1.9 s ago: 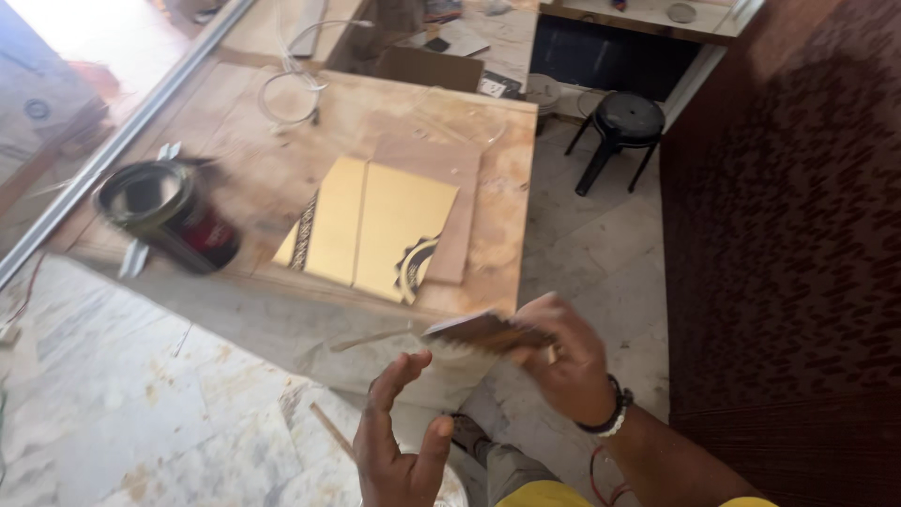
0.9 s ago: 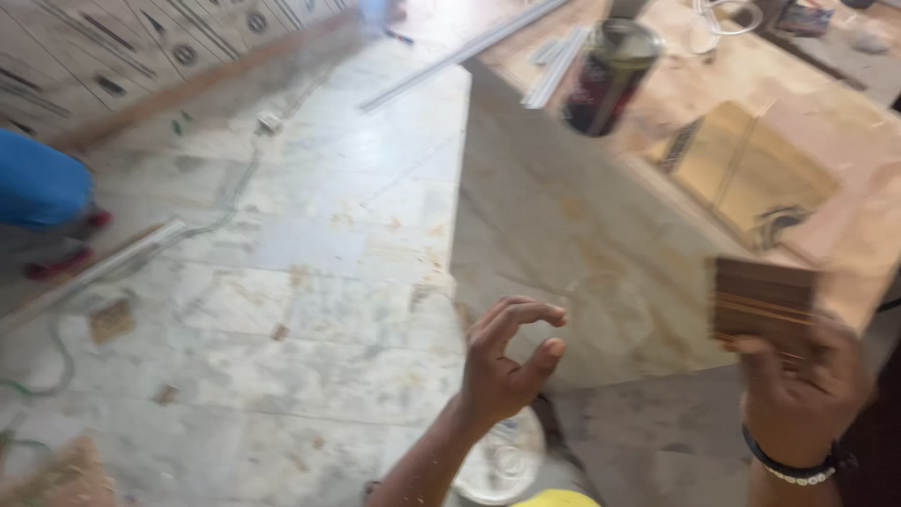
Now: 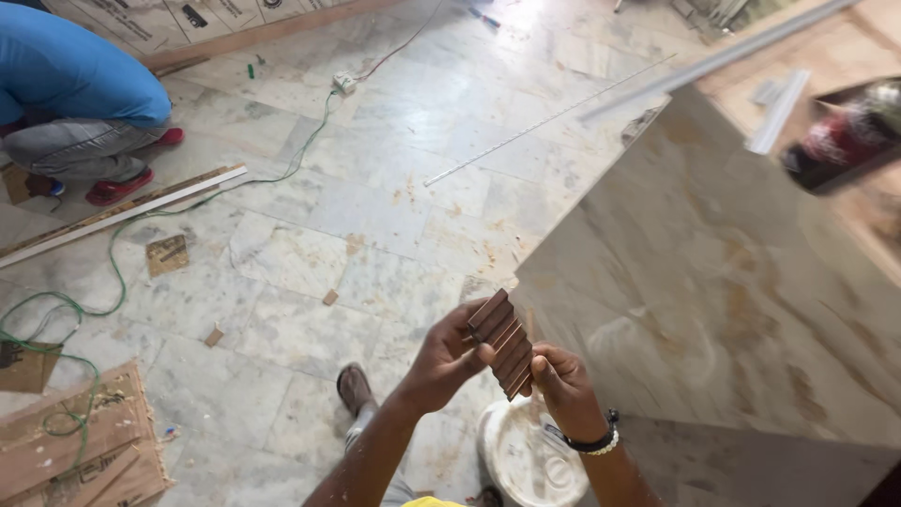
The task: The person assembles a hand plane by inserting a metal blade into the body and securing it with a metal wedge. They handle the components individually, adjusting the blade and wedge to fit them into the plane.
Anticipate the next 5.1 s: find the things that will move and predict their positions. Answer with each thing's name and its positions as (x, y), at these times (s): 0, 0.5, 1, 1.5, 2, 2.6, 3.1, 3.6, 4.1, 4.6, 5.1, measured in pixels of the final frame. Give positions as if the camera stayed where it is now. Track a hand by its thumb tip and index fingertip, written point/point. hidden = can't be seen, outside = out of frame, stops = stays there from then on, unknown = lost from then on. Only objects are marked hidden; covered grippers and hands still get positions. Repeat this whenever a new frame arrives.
ribbed brown and black panel piece: (503, 342) (451, 239) (571, 61) outside outside outside outside stops
left hand: (483, 350)/(496, 303) (480, 260)/(452, 222) (529, 57)/(509, 65) outside outside outside outside outside outside outside outside
right hand: (534, 359)/(515, 365) (469, 272)/(451, 234) (592, 65)/(562, 69) outside outside outside outside outside outside outside outside

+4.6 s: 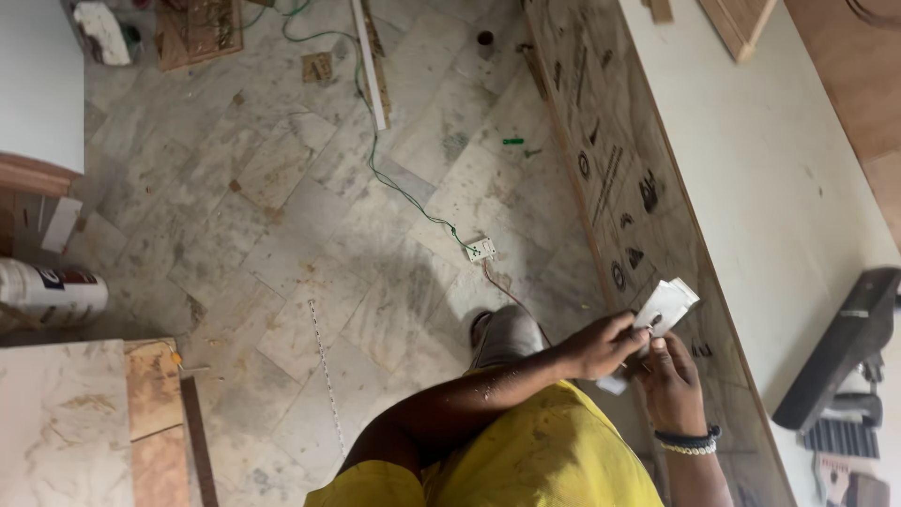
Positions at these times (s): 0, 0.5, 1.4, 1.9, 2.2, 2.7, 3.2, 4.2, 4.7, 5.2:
black hand plane body: (845, 348) (845, 348) (845, 348) outside outside (798, 277) (587, 262) (467, 149) (646, 125) (679, 137)
slotted metal plane blade with cap iron: (655, 321) (632, 302) (736, 293) (832, 247) (823, 232) (823, 232) (823, 232) (823, 232) (802, 241) (785, 260)
left hand: (644, 333)/(638, 336) (605, 333)/(609, 319) (742, 313)/(738, 295) (797, 255)/(819, 235) (801, 297)/(790, 273) (701, 287)/(695, 277) (531, 286)/(588, 248) (478, 234)/(497, 181) (614, 161)/(601, 161) (657, 170)/(639, 167)
right hand: (656, 343)/(642, 334) (614, 311)/(608, 301) (756, 328)/(759, 323) (824, 356)/(854, 363) (837, 359)/(859, 369) (704, 359)/(723, 334) (675, 414)/(665, 375) (541, 268)/(540, 208) (756, 217)/(772, 227) (756, 255)/(833, 243)

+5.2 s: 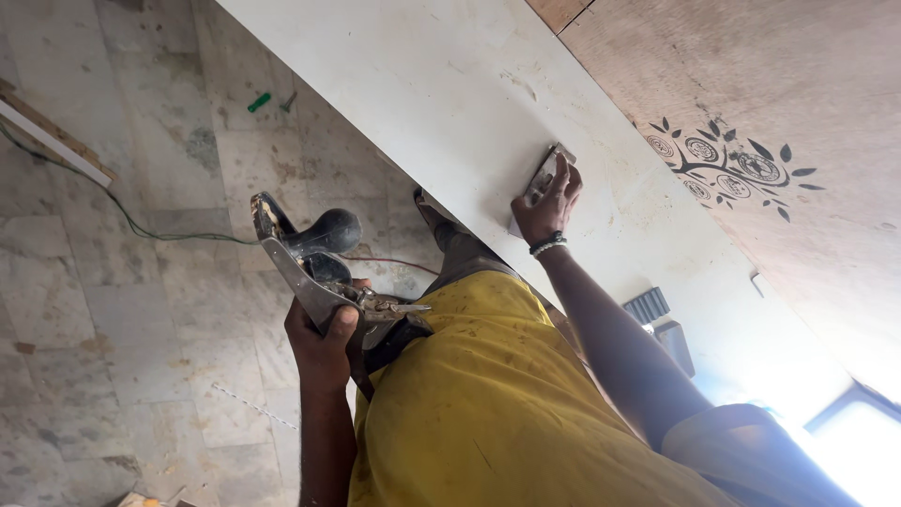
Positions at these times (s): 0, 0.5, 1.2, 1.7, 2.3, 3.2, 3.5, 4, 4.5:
black hand plane body: (332, 293) (315, 310) (314, 271) (457, 121) (481, 120) (418, 126) stops
slotted metal plane blade with cap iron: (542, 183) (546, 161) (537, 155) (565, 167) (570, 150) (439, 212) (334, 308) (247, 366) (256, 386)
left hand: (351, 308)/(342, 283) (329, 332)/(327, 298) (332, 257)/(323, 254) (474, 92)/(459, 116) (509, 112)/(487, 129) (439, 213)/(453, 181) (273, 307)/(307, 282) (222, 382)/(230, 344) (172, 441)/(217, 360)
right hand: (518, 197)/(563, 153) (542, 171)/(579, 140) (555, 158)/(547, 147) (589, 165)/(579, 153) (593, 153)/(586, 139) (470, 224)/(453, 210) (358, 305)/(341, 288) (269, 400)/(255, 376) (293, 390)/(293, 388)

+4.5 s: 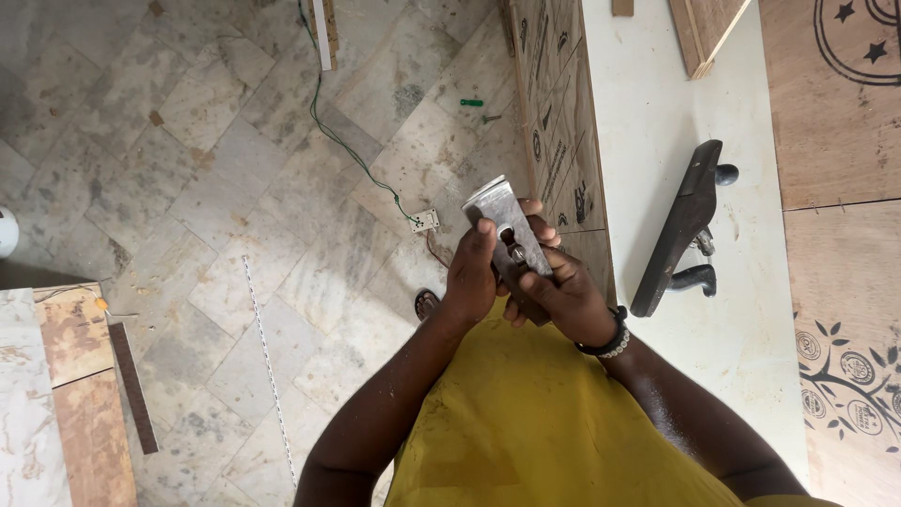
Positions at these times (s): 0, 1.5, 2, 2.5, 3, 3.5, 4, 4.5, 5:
slotted metal plane blade with cap iron: (510, 246) (545, 268) (554, 235) (569, 224) (570, 221) (560, 221) (558, 227) (553, 241) (550, 230)
left hand: (480, 219)/(531, 207) (530, 260)/(546, 212) (559, 245)/(537, 204) (563, 232)/(544, 194) (556, 232)/(537, 191) (557, 231)/(538, 191) (559, 238)/(542, 197) (550, 248)/(545, 200) (554, 228)/(534, 196)
right hand: (531, 274)/(512, 273) (565, 292)/(532, 270) (564, 284)/(549, 238) (603, 274)/(577, 247) (609, 262)/(574, 253) (588, 266)/(564, 244) (575, 273)/(557, 244) (552, 287)/(558, 252) (554, 268)/(554, 227)

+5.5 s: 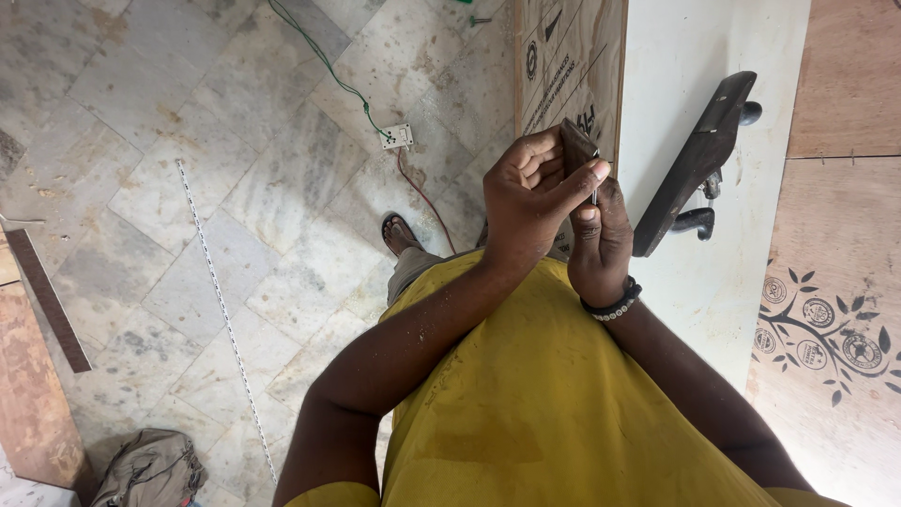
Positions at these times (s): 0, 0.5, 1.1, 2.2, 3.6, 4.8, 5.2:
slotted metal plane blade with cap iron: (584, 172) (579, 212) (591, 221) (577, 202) (580, 196) (749, 260) (767, 281)
left hand: (594, 168)/(572, 135) (591, 187)/(581, 145) (619, 242)/(587, 142) (574, 190)/(564, 127) (591, 209)/(585, 156) (790, 269)/(769, 248) (749, 242)/(711, 219)
right hand: (587, 210)/(586, 169) (604, 205)/(570, 210) (610, 233)/(570, 246) (593, 231)/(564, 198) (567, 238)/(584, 187) (738, 295)/(722, 263) (787, 293)/(759, 282)

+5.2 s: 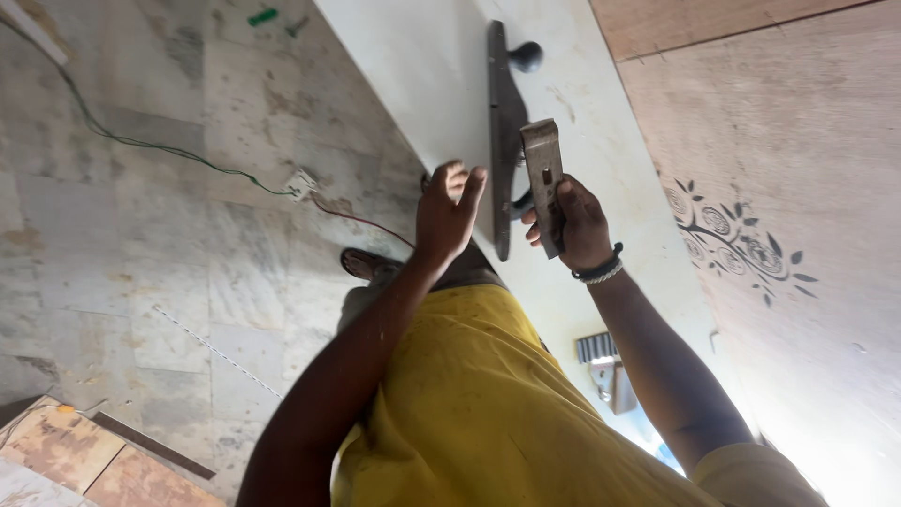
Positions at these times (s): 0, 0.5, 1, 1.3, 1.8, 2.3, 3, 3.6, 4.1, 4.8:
slotted metal plane blade with cap iron: (545, 186) (561, 188) (466, 240) (362, 321) (289, 361) outside (126, 452) (128, 430) (146, 416) (126, 411)
left hand: (486, 173)/(457, 159) (529, 157)/(502, 136) (442, 213)/(479, 217) (313, 307)/(359, 305) (214, 395)/(250, 359) outside (69, 436)/(81, 412) outside/(84, 381) (90, 439)/(64, 407) (103, 439)/(49, 391)
right hand: (570, 184)/(540, 190) (580, 184)/(554, 190) (518, 239)/(468, 239) (398, 305)/(379, 303) (318, 340)/(311, 330) outside/(131, 482) (203, 494)/(159, 429) (203, 455)/(165, 397) (200, 428)/(182, 400) (178, 442)/(173, 385)

